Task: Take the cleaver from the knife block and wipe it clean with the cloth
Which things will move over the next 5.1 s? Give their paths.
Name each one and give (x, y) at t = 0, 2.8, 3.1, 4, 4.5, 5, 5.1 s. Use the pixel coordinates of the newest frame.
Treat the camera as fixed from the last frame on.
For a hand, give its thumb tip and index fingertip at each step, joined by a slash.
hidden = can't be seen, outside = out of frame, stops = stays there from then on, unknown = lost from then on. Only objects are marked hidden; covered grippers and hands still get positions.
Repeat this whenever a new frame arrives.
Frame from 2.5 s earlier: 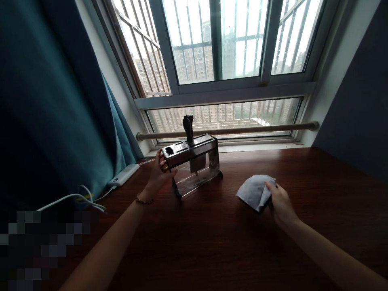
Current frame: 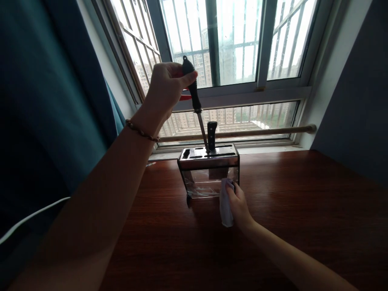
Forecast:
black and grey cloth: (226, 202) (230, 188) (234, 175) (244, 172) (251, 170) (264, 180) (286, 185)
black-handled cleaver: (214, 154) (214, 154) (214, 154) (210, 132) (171, 61) (236, 146) (245, 159)
black-handled sharpening steel: (195, 99) (202, 135) stops
left hand: (198, 75)/(195, 75) (188, 134)/(192, 134) (202, 126)/(198, 122) (214, 112)/(212, 104) outside (184, 133)/(164, 138) (201, 153)/(185, 155)
right hand: (227, 184)/(224, 184) (232, 172)/(223, 177) (242, 161)/(234, 166) (257, 155)/(249, 159) (267, 154)/(259, 155) (283, 163)/(271, 151) (303, 173)/(290, 158)

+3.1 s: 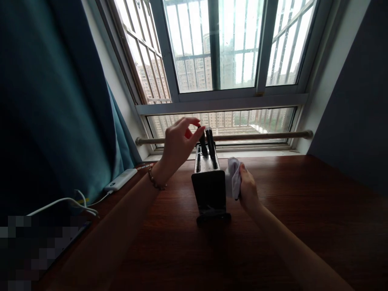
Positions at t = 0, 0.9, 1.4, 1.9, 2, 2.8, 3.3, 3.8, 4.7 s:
black and grey cloth: (233, 179) (243, 176) (251, 174) (263, 184) (285, 190) (309, 213) (290, 205) (286, 207) (279, 207)
black-handled cleaver: (210, 141) (211, 135) (176, 68) (238, 151) (248, 164) (275, 211) (262, 203) (266, 208) (274, 218)
left hand: (204, 130)/(199, 125) (215, 116)/(213, 108) outside (187, 137)/(167, 141) (203, 157)/(186, 158) (258, 229)/(259, 234) (252, 223)/(252, 226) (255, 233)/(256, 234) (264, 255)/(264, 246)
right hand: (242, 165)/(233, 170) (257, 159)/(248, 162) (266, 158)/(258, 159) (282, 168)/(270, 156) (301, 178)/(289, 163) (307, 198)/(302, 190) (297, 199)/(290, 191) (296, 202)/(289, 193) (295, 203)/(287, 194)

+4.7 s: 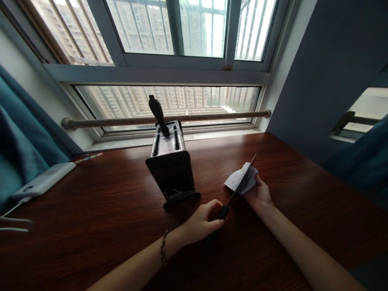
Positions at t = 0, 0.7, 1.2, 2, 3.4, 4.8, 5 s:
black and grey cloth: (241, 179) (249, 175) (228, 203) (225, 221) (226, 219) stops
black-handled cleaver: (236, 190) (235, 186) (232, 173) (230, 180) (235, 169) (216, 185) (218, 184)
left hand: (227, 224)/(227, 216) (227, 217)/(228, 211) (219, 210)/(225, 204) (231, 205)/(229, 196) (228, 202)/(232, 201) (216, 195)/(237, 208) (215, 197)/(236, 211)
right hand: (254, 174)/(248, 168) (267, 170)/(259, 164) (227, 222)/(220, 206) (233, 214)/(229, 202) (225, 199)/(221, 196) (222, 191)/(225, 205) (222, 191)/(227, 205)

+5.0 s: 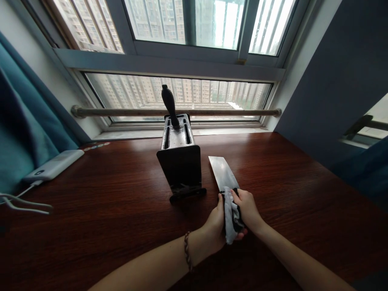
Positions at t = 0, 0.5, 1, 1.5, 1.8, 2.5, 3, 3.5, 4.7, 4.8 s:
black and grey cloth: (232, 214) (234, 216) (234, 215) (231, 216) (233, 218) (237, 224) (242, 227) (244, 227) (293, 244) (302, 222)
black-handled cleaver: (226, 181) (229, 182) (228, 183) (227, 183) (229, 184) (231, 186) (235, 187) (234, 187) (230, 189) (231, 189)
left hand: (222, 194)/(242, 209) (237, 211)/(238, 203) (235, 206)/(237, 207) (226, 199)/(233, 206) (225, 200)/(232, 211) (236, 214)/(237, 212) (235, 225)/(228, 226) (242, 201)/(241, 212) (227, 199)/(235, 209) (229, 199)/(235, 208)
right hand: (230, 189)/(234, 202) (224, 196)/(231, 206) (234, 194)/(238, 203) (227, 200)/(220, 199) (238, 210)/(229, 209) (235, 204)/(233, 214) (235, 200)/(236, 212) (240, 199)/(240, 213) (290, 206)/(285, 218) (312, 196)/(305, 209)

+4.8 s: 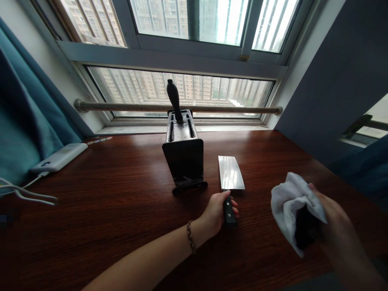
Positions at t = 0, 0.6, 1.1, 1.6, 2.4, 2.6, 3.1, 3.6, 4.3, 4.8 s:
black and grey cloth: (297, 212) (228, 178) (226, 164) (235, 151) (248, 160) (235, 173) (231, 167) (238, 167) (224, 155) (251, 149)
left hand: (229, 192)/(235, 200) (235, 204)/(231, 199) (234, 202)/(230, 198) (234, 203)/(230, 198) (224, 190)/(224, 191) (225, 190)/(224, 190) (227, 194)/(224, 193) (224, 191)/(223, 192) (220, 187)/(224, 193) (223, 188)/(228, 193)
right hand: (308, 188)/(300, 200) (225, 183)/(225, 181) (223, 165)/(223, 162) (233, 147)/(234, 147) (245, 158)/(247, 155) (234, 176)/(231, 172) (229, 166)/(227, 164) (237, 159)/(237, 158) (226, 157)/(223, 156) (250, 149)/(248, 150)

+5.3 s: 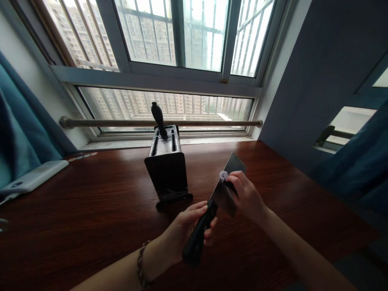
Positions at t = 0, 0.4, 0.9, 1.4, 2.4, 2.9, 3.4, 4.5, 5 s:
black and grey cloth: (227, 181) (256, 177) (234, 205) (260, 181) (246, 189) (253, 184) (215, 214) (238, 186) (221, 208)
black-handled cleaver: (221, 197) (216, 196) (234, 196) (220, 204) (216, 208) (217, 209) (232, 198) (213, 205) (212, 196)
left hand: (208, 209)/(211, 208) (205, 223)/(202, 219) (212, 231)/(217, 229) (199, 233)/(203, 231) (192, 241)/(199, 236) (194, 243)/(197, 237) (210, 235)/(208, 235) (191, 216)/(199, 224) (192, 212)/(196, 221)
right hand: (230, 187)/(224, 182) (256, 169)/(257, 167) (233, 217)/(220, 209) (259, 182)/(255, 175) (249, 192)/(241, 182) (255, 181)/(248, 180) (219, 242)/(205, 226) (242, 192)/(234, 184) (227, 217)/(214, 215)

